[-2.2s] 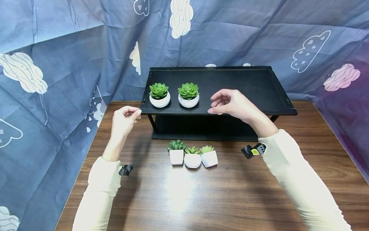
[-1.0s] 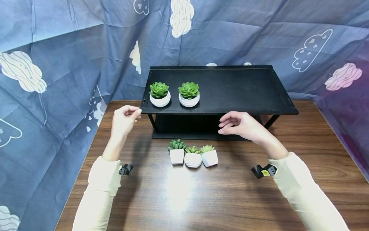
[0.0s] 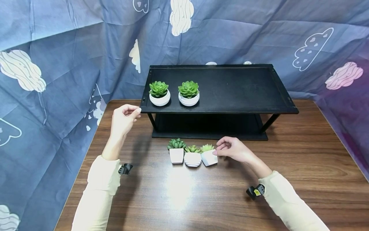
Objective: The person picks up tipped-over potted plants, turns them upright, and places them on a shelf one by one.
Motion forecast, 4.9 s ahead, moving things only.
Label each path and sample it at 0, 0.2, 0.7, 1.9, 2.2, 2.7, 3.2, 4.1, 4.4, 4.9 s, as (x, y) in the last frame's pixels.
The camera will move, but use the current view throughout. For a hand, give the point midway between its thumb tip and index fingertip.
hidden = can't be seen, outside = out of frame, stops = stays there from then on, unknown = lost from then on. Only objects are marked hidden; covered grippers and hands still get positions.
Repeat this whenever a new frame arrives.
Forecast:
yellow-green succulent in square white pot: (209, 155) (209, 155) (209, 156) (209, 155) (210, 155) (211, 155) (211, 152) (211, 150) (213, 151) (215, 151)

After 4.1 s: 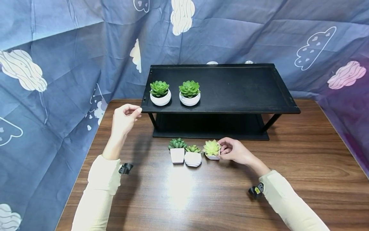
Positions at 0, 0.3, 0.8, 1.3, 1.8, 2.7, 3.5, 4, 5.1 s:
yellow-green succulent in square white pot: (212, 150) (214, 151) (216, 151) (216, 151) (215, 151) (218, 149) (225, 142) (227, 131) (226, 107)
right hand: (224, 151) (226, 152) (226, 153) (226, 153) (226, 154) (230, 152) (237, 145) (240, 134) (239, 109)

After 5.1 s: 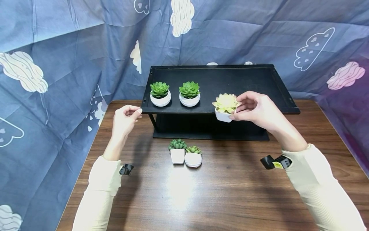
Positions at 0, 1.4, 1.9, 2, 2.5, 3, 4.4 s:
yellow-green succulent in square white pot: (225, 107) (219, 94) stops
right hand: (239, 110) (231, 95) (231, 95) (231, 95) (232, 95) (235, 96) (241, 115)

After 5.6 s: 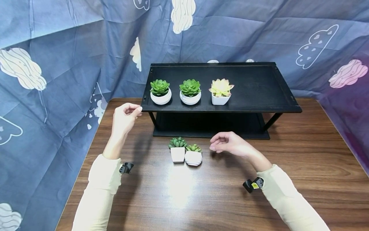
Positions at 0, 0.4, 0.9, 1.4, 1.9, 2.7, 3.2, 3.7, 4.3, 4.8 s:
right hand: (217, 145) (212, 154) (207, 159) (206, 157) (204, 156) (204, 158) (203, 158) (204, 159) (206, 156) (207, 156)

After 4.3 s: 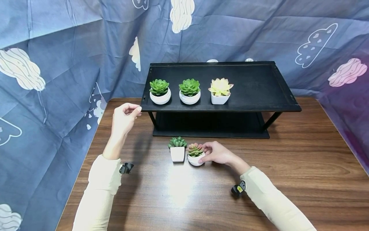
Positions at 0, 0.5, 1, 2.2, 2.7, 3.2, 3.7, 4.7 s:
pink-green succulent in round white pot: (196, 154) (198, 154) (195, 154) (196, 154) (195, 154) (196, 154) (199, 149) (220, 136)
right hand: (206, 156) (207, 156) (209, 156) (204, 156) (202, 156) (203, 155) (207, 151) (228, 139)

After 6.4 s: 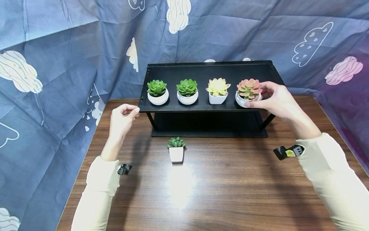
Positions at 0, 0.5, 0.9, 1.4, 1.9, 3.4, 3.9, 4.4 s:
right hand: (256, 97) (256, 94) (255, 94) (255, 95) (257, 96) (241, 122) (219, 140) (203, 152)

